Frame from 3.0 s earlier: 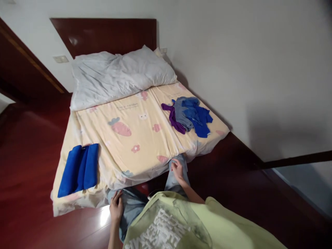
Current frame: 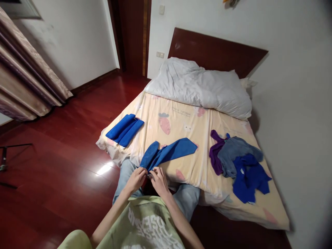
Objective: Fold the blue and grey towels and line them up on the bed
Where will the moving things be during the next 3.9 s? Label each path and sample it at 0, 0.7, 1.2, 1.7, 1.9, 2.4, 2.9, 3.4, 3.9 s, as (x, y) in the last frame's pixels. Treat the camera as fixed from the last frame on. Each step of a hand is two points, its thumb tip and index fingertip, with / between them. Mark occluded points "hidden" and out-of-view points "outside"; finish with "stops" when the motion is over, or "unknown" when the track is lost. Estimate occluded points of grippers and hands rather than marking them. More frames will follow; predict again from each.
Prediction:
steel-blue towel: (166, 154) (161, 161) (155, 170) (164, 174) (160, 180) (162, 172) (166, 173) (177, 155) (189, 133)
left hand: (144, 174)/(147, 175) (138, 166)/(142, 166) (125, 160)/(127, 160) (126, 183)/(129, 180) (126, 172)/(126, 176) (124, 157)/(127, 156) (124, 153)/(127, 151) (135, 125)/(138, 126) (137, 117)/(142, 116)
right hand: (153, 176)/(148, 173) (169, 175)/(165, 174) (184, 173)/(178, 171) (203, 181)/(200, 180) (209, 185)/(203, 181) (214, 185)/(209, 183) (226, 188)/(220, 185) (235, 162)/(232, 161) (251, 162)/(244, 157)

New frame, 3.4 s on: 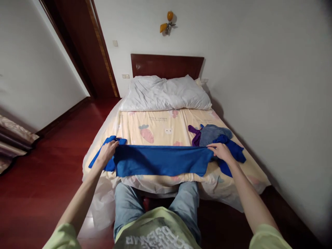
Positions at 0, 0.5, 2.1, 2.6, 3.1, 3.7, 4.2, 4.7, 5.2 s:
steel-blue towel: (163, 160) (166, 136) (160, 163) (160, 163) (162, 161) (160, 158) stops
left hand: (114, 146)/(119, 146) (114, 139)/(119, 135) (131, 147)/(131, 144) (132, 142)/(132, 143) (130, 142)/(130, 142) (136, 149)/(135, 143) (127, 174)/(124, 166) (133, 199)/(135, 197) (134, 197)/(136, 196)
right hand: (209, 147)/(207, 147) (217, 142)/(212, 141) (202, 148)/(201, 148) unknown

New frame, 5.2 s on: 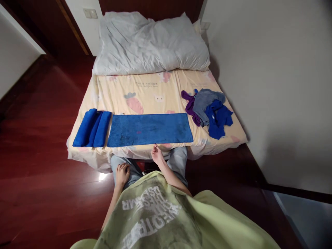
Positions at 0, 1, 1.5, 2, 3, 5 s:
steel-blue towel: (150, 129) (150, 129) (151, 130) (152, 129) (167, 104) (152, 125)
left hand: (128, 168)/(131, 166) (140, 136)/(143, 137) (155, 116)/(153, 118) (153, 112)/(152, 116) (147, 71)/(144, 81) (138, 143)/(139, 145)
right hand: (155, 146)/(156, 145) (154, 141)/(153, 140) (153, 142)/(152, 141) (154, 143)/(153, 142) (206, 92)/(203, 99) (167, 140)/(170, 144)

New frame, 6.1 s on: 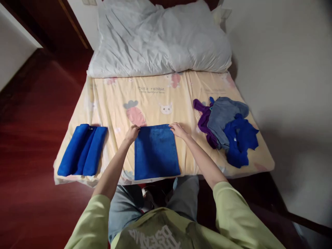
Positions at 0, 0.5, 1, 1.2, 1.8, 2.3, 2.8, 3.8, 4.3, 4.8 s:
steel-blue towel: (156, 151) (156, 151) (156, 151) (156, 151) (155, 146) (155, 143) (155, 143) (155, 143) (155, 149) (155, 148)
left hand: (139, 130)/(142, 129) (137, 130)/(139, 130) (134, 127)/(136, 128) (135, 128)/(137, 128) (136, 124)/(135, 124) (146, 129)/(144, 122) (142, 169)/(145, 159) (135, 177)/(143, 169) (133, 184)/(141, 175) (133, 179)/(136, 174)
right hand: (171, 129)/(168, 128) (170, 129)/(168, 130) (169, 125)/(167, 126) (169, 125)/(167, 125) (169, 122)/(170, 124) (160, 127)/(161, 120) (166, 164)/(162, 154) (179, 172)/(171, 167) (178, 177)/(171, 173) (180, 176)/(175, 172)

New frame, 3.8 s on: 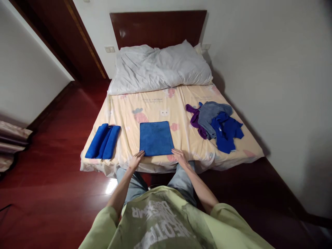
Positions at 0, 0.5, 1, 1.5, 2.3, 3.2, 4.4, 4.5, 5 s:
left hand: (141, 158)/(147, 153) (139, 162)/(146, 158) (140, 160)/(142, 158) (140, 154)/(141, 155) (140, 153)/(141, 153) (140, 153)/(141, 153) (144, 158)/(147, 153) (143, 158)/(147, 152) (139, 161)/(145, 156)

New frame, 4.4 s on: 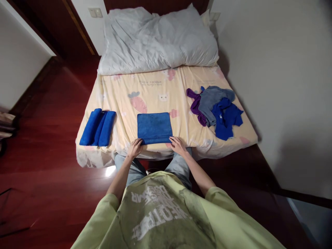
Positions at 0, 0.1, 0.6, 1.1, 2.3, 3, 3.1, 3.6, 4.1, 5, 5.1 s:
steel-blue towel: (155, 129) (155, 128) (154, 131) (154, 132) (154, 133) (155, 132) (155, 133) (154, 133) (155, 133) (154, 136) (154, 136)
left hand: (142, 145)/(144, 140) (141, 145)/(144, 140) (137, 148)/(142, 143) (136, 147)/(138, 144) (137, 141)/(136, 141) (137, 141)/(137, 141) (137, 141)/(137, 140) (142, 145)/(144, 141) (138, 145)/(144, 140) (137, 140)/(137, 139) (137, 140)/(137, 140)

